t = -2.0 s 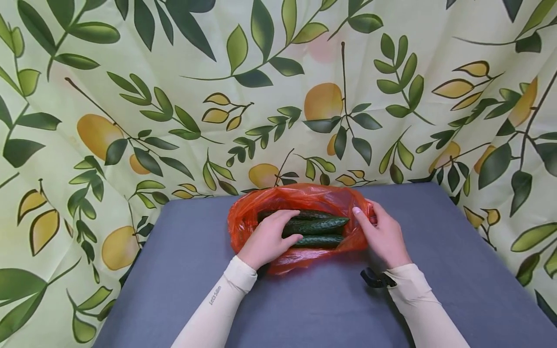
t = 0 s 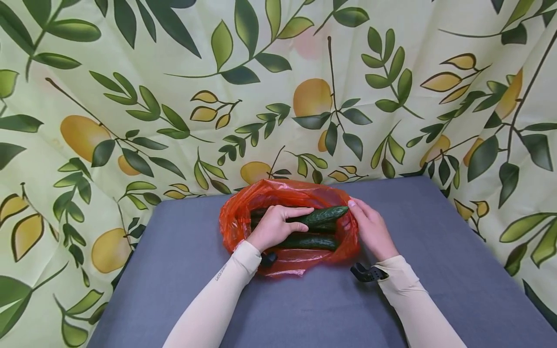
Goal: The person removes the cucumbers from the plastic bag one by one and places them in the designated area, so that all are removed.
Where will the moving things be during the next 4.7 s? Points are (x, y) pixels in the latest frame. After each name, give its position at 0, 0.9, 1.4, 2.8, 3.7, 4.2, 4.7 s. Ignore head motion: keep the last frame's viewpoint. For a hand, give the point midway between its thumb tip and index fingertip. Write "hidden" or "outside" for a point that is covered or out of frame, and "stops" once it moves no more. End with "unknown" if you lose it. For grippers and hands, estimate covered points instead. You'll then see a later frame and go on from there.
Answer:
green cucumber: (305, 219) (332, 255) (291, 289) (274, 291) (282, 290) stops
left hand: (315, 220) (350, 257) (315, 293) (300, 294) (304, 262) (304, 242) (305, 246)

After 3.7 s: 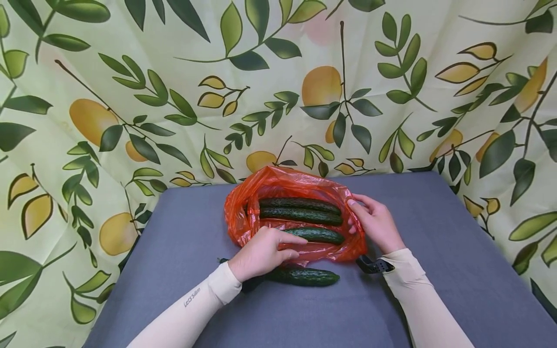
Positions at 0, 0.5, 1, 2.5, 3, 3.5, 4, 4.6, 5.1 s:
green cucumber: (303, 234) (302, 234) (301, 234) (304, 212) (325, 224) (310, 256) (278, 282) (277, 299) (275, 295)
left hand: (307, 252) (308, 233) (309, 237) (315, 213) (341, 227) (326, 259) (296, 283) (295, 303) (294, 300)

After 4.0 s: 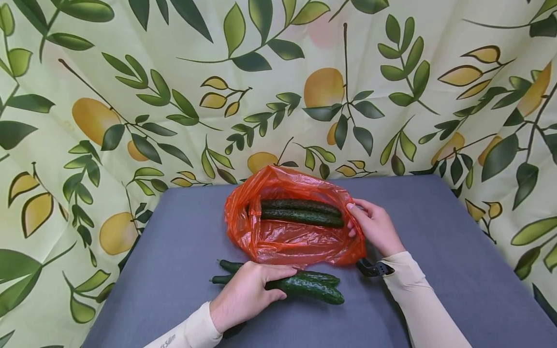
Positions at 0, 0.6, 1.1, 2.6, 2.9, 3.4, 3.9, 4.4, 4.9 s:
green cucumber: (278, 284) (277, 300) (275, 297) (277, 290) stops
left hand: (296, 286) (295, 305) (294, 302) (308, 234) (312, 215) stops

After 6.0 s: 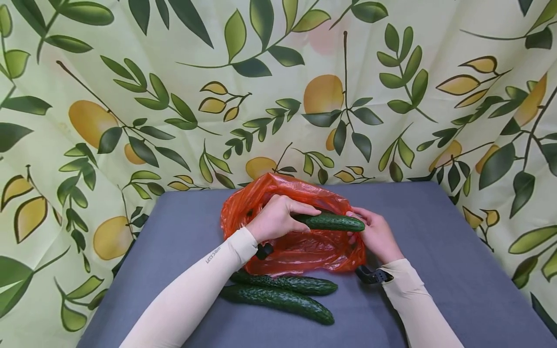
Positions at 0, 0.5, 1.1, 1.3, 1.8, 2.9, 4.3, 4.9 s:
green cucumber: (306, 220) (334, 242) (328, 293) (298, 288) (273, 281) (278, 282) stops
green cucumber: (313, 211) (313, 211) (313, 211) (313, 211) (313, 211) (313, 211) (300, 210) (300, 209)
left hand: (319, 222) (349, 246) (338, 300) (312, 295) (290, 284) (303, 268) (310, 212) (309, 214)

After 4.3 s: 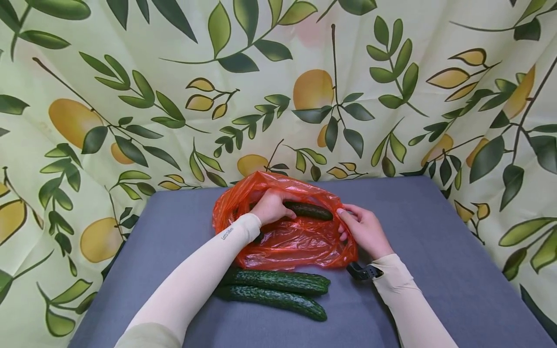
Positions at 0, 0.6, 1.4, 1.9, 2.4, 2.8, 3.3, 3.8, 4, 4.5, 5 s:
red plastic bag: (285, 221) (285, 222) (285, 222) (284, 223) (283, 217) (271, 212) (270, 214) (274, 219) (275, 218) (279, 212) (279, 211)
green cucumber: (291, 208) (291, 207) (288, 210) (294, 216) (307, 228) (307, 230) (292, 237) (251, 253) (251, 256) (261, 244) (265, 253)
left hand: (302, 210) (301, 211) (300, 211) (310, 218) (323, 229) (320, 231) (304, 239) (272, 253) (272, 257) (281, 250) (284, 259)
right hand: (341, 209) (342, 209) (343, 207) (344, 207) (340, 206) (326, 201) (327, 201) (333, 201) stops

